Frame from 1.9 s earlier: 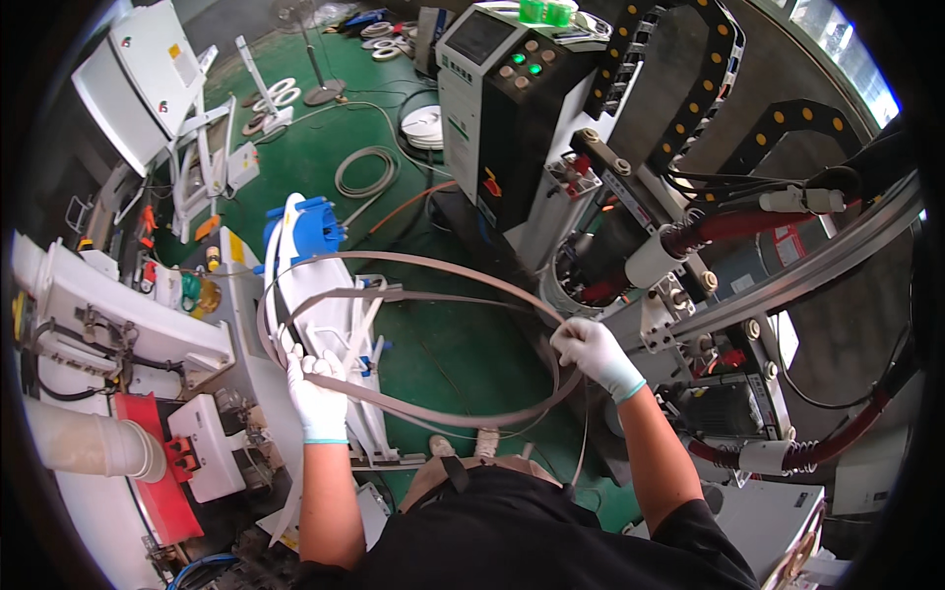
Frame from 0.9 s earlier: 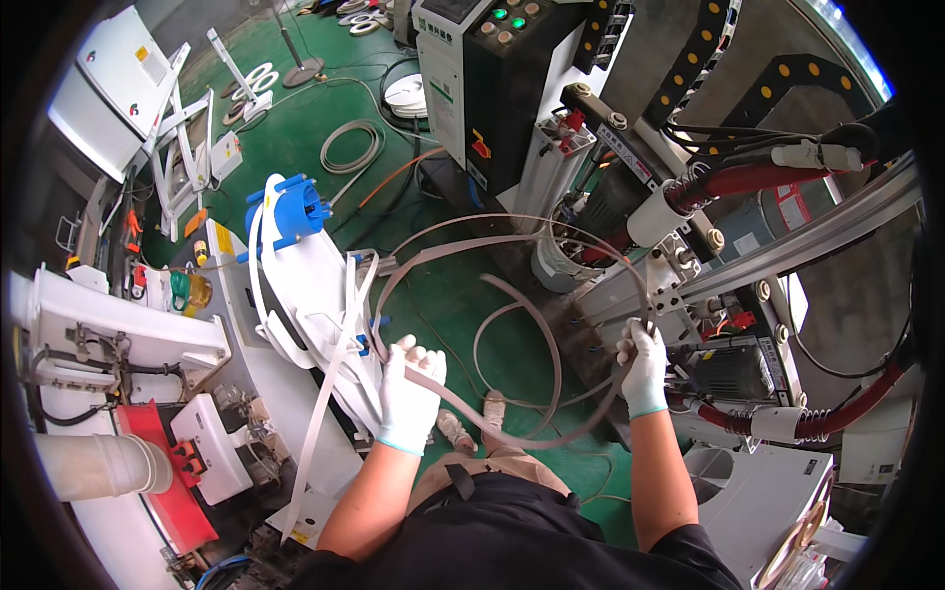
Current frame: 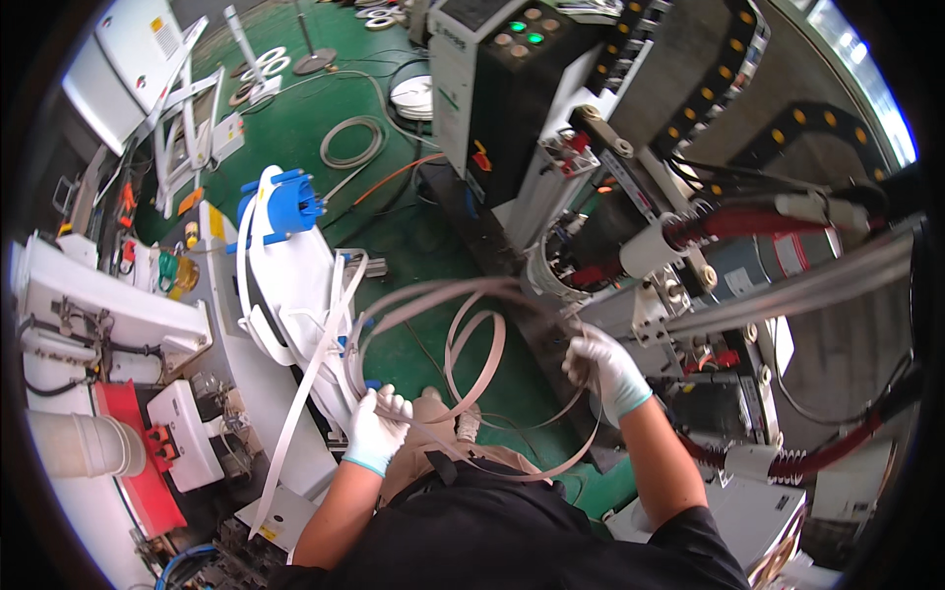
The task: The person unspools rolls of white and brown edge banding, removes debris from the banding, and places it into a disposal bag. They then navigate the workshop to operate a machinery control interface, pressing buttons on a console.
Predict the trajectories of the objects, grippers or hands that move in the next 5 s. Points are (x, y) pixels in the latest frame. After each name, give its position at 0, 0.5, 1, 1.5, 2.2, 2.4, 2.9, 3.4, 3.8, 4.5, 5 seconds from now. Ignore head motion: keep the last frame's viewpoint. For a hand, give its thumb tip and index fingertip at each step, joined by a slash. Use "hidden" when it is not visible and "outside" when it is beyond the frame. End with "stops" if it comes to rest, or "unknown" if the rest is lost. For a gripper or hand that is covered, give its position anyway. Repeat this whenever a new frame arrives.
brown edge banding strip: (470, 369) (470, 330) (429, 218) (396, 136) (347, 126) (320, 132) (270, 201) (277, 173) (279, 162) (271, 157) (269, 168)
white edge banding strip: (306, 391) (306, 391) (306, 391) (306, 391) (290, 372) (216, 314) (211, 204) (246, 167) (244, 187) (239, 235) (259, 197)
blue and white reel holder: (292, 265) (292, 265) (292, 265) (292, 265) (292, 265) (292, 265) (292, 265) (292, 265) (292, 265) (292, 265) (276, 248)
left hand: (371, 387)/(387, 390) (434, 368)/(443, 371) (391, 273)/(405, 285) (338, 262)/(343, 266) (344, 391)/(328, 352) (287, 310)/(296, 294) (274, 210)/(278, 220) (279, 232)/(273, 237) (309, 190)/(306, 202) (370, 198)/(356, 210) (305, 198)/(305, 212)
right hand: (577, 343)/(568, 328) (516, 283)/(510, 288) (451, 145)/(439, 155) (380, 141)/(374, 150) (324, 116)/(323, 122) (305, 137)/(305, 146) (316, 170)/(310, 198) (318, 152)/(315, 168) (311, 141)/(315, 149) (292, 132)/(296, 142) (305, 139)/(305, 145)

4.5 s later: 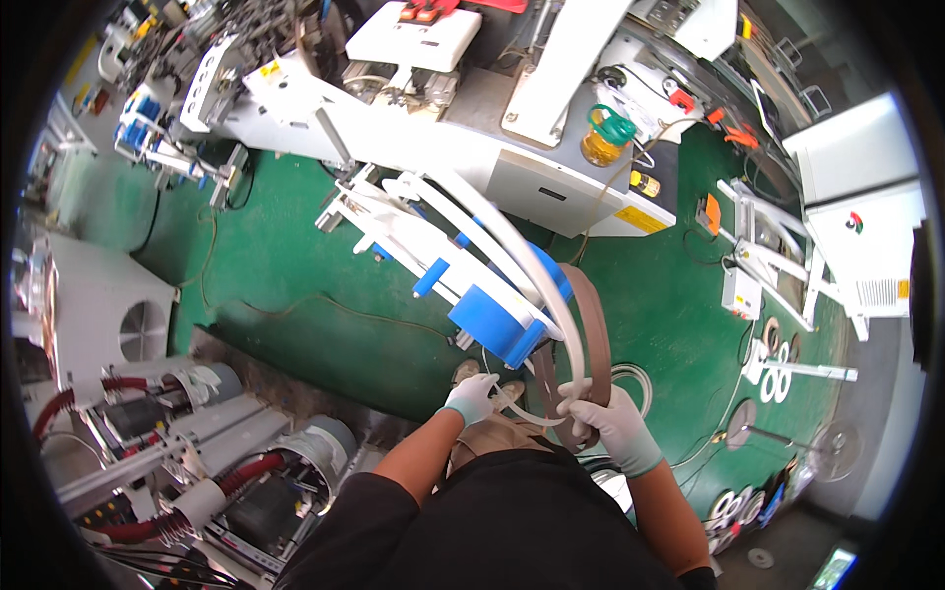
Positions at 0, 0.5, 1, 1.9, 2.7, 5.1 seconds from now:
brown edge banding strip: (579, 354) (596, 335) (569, 347) (528, 377) (533, 348) (716, 587)
white edge banding strip: (509, 243) (494, 295) (467, 286) (403, 338) (387, 314) hidden
blue and white reel holder: (472, 283) (484, 274) (465, 281) (424, 340) (441, 327) hidden
left hand: (489, 400)/(496, 377) (512, 349)/(510, 334) (490, 346)/(489, 331) (421, 410)/(420, 391) (433, 392)/(435, 378) (723, 550)/(710, 558)
right hand: (576, 405)/(566, 398) (583, 403)/(582, 396) (564, 411)/(564, 404) (522, 435)/(520, 420) (528, 421)/(525, 410) outside

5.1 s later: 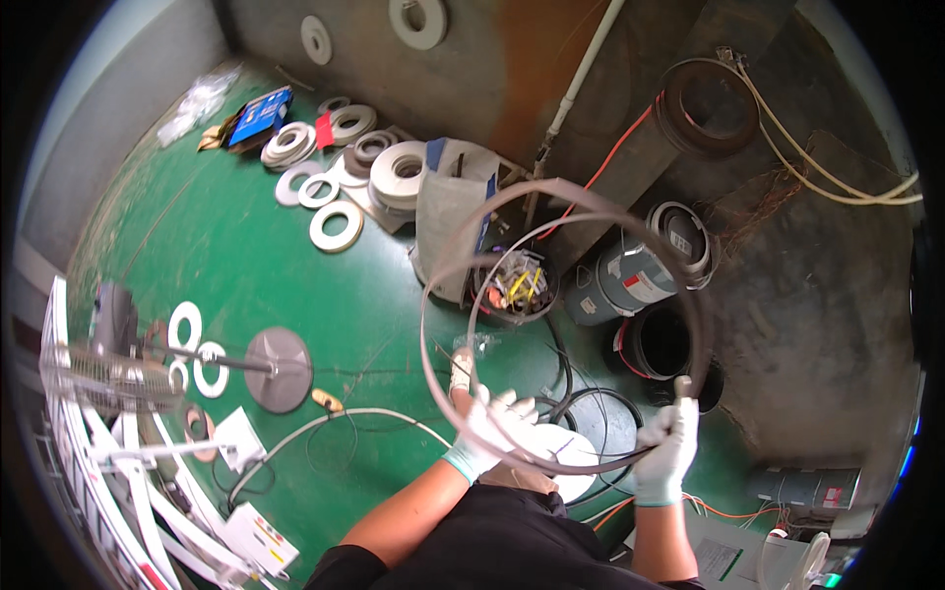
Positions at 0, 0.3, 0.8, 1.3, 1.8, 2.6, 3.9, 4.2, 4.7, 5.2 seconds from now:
brown edge banding strip: (564, 324) (472, 283) (538, 143) (549, 92) (446, 277) (460, 287) hidden hidden hidden hidden
woven disposal sack: (455, 214) (455, 214) (455, 214) (471, 205) (443, 233) (457, 221) hidden hidden hidden hidden
left hand: (480, 385)/(517, 396) (375, 227)/(430, 229) (501, 159)/(503, 158) (449, 165)/(431, 161) (410, 204)/(414, 217) (402, 204)/(401, 213) (509, 312)/(503, 312) (490, 411)/(486, 408) (486, 564)/(489, 561) outside
right hand: (687, 396)/(682, 380) (576, 320)/(571, 314) (534, 141)/(542, 168) (563, 75)/(556, 82) (438, 278)/(439, 283) (422, 297)/(423, 302) (342, 431)/(344, 430) (369, 525)/(372, 521) (308, 513)/(306, 499) (271, 579)/(272, 573)

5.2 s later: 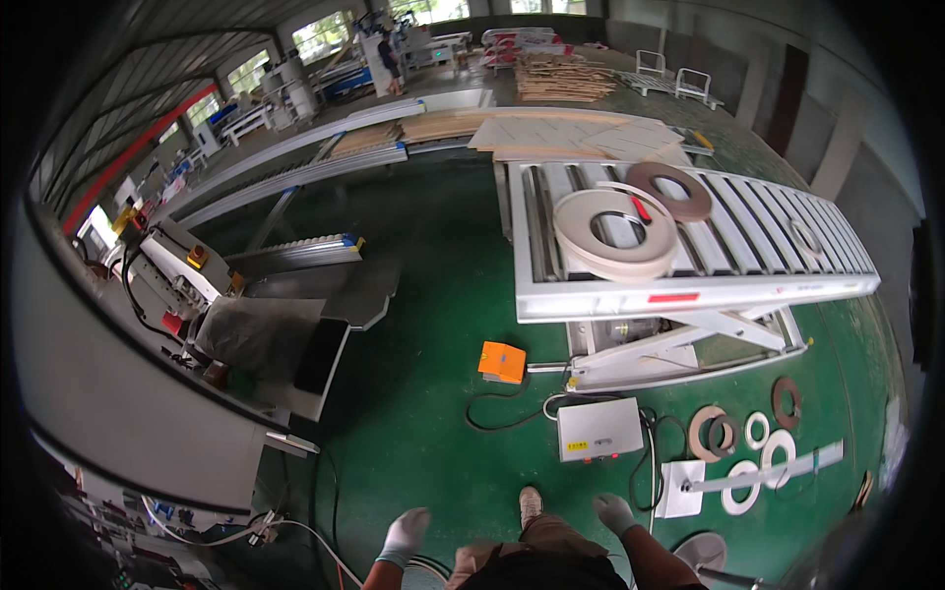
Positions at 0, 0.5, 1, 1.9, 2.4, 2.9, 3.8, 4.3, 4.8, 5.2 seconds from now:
black computer mouse: hidden hidden hidden (200, 333) (200, 333) (206, 349) (206, 360) (206, 360) (204, 358) (201, 349)
left hand: (418, 515)/(419, 508) (439, 363)/(433, 345) (386, 308)/(380, 306) (379, 284)/(358, 299) (353, 304)/(342, 324) (366, 310)/(355, 328) stops
right hand: (594, 500)/(597, 500) (495, 340)/(496, 338) (475, 275)/(479, 283) (403, 213)/(402, 219) (259, 254)/(249, 260) (206, 348)/(194, 357) (209, 359)/(194, 367) (208, 359)/(193, 367) (207, 358)/(192, 363) (207, 349)/(191, 355)

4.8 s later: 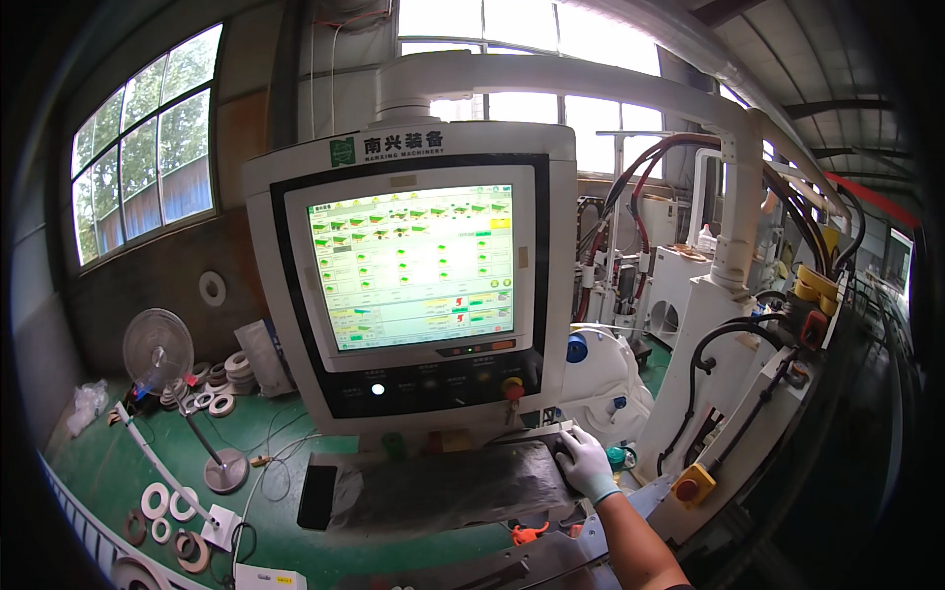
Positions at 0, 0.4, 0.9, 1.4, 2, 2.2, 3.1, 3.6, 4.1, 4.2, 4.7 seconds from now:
right hand: (560, 457)/(564, 435) (561, 461)/(563, 436) (562, 459)/(568, 434) (567, 462)/(564, 441) (564, 464)/(560, 443) (570, 455)/(568, 440) (422, 424)/(427, 405) (445, 584)/(437, 561) outside/(513, 574) outside/(511, 579) (791, 369)/(797, 349)

